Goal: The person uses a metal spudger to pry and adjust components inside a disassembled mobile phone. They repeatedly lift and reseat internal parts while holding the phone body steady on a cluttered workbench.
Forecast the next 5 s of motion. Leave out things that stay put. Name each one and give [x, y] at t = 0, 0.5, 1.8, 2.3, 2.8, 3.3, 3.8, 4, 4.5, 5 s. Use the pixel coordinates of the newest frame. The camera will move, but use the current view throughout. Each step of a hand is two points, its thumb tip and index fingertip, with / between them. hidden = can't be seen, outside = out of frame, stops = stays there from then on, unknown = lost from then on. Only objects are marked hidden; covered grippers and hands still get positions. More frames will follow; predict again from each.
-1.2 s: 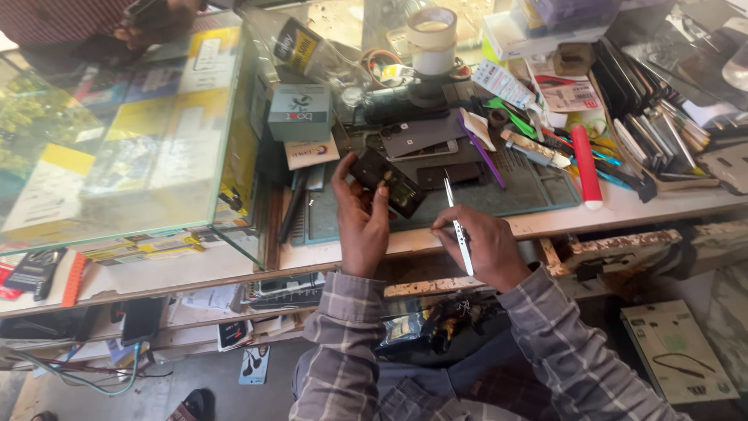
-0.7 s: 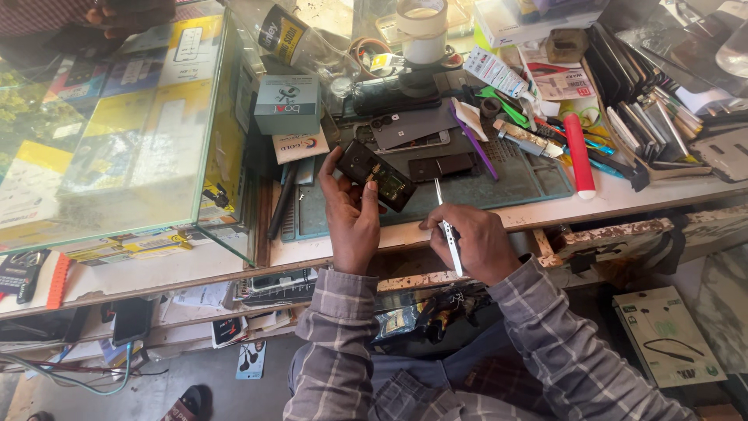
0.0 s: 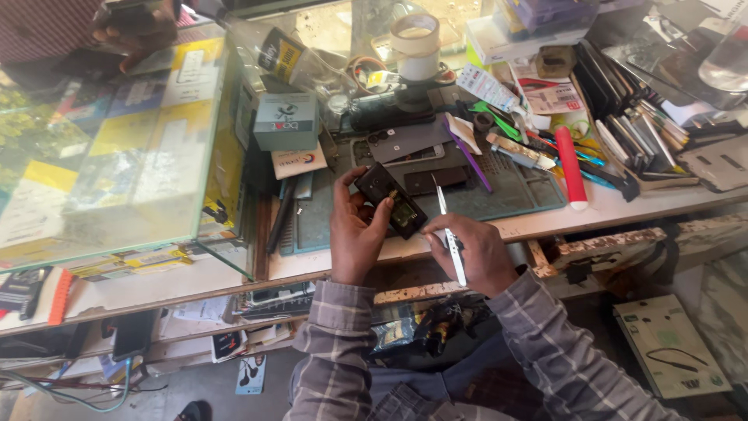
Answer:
silver metal tweezers: [450, 234] [450, 235] [489, 211] [452, 226] [456, 223] [458, 223] [456, 223] [455, 223] [454, 227] [558, 189]
left hand: [387, 201]/[363, 169] [389, 199]/[367, 168] [395, 208]/[370, 162] [396, 206]/[373, 164] [395, 204]/[373, 164] [397, 206]/[373, 165] [390, 199]/[366, 175] [384, 197]/[363, 173] [385, 198]/[369, 172] [393, 202]/[377, 174]
right hand: [426, 239]/[431, 229] [427, 239]/[430, 230] [460, 207]/[455, 190] [428, 231]/[429, 218] [431, 227]/[433, 214] [436, 222]/[431, 210] [429, 229]/[431, 212] [430, 228]/[431, 212] [431, 229]/[430, 215] [578, 205]/[552, 161]

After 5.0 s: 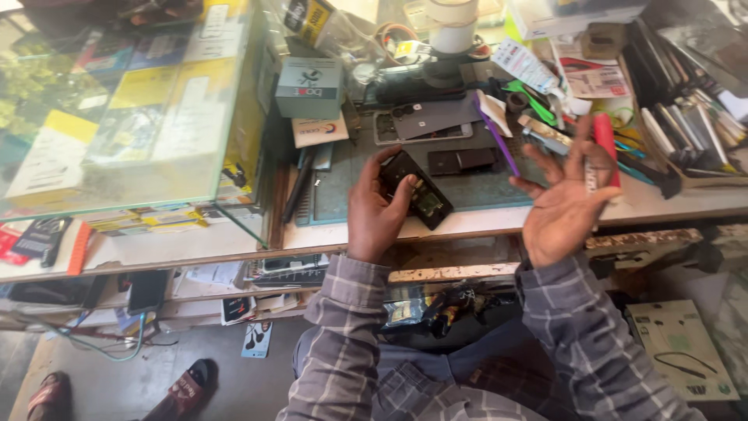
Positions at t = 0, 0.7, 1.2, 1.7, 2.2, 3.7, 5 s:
silver metal tweezers: [590, 173] [484, 212] [539, 187] [547, 191] [542, 194] [472, 221] [471, 223]
right hand: [612, 191]/[587, 144] [454, 211]/[456, 202] [529, 176]/[511, 156] [586, 171]/[524, 195] [581, 181]/[516, 196] [444, 223]/[453, 218] [443, 224]/[452, 220]

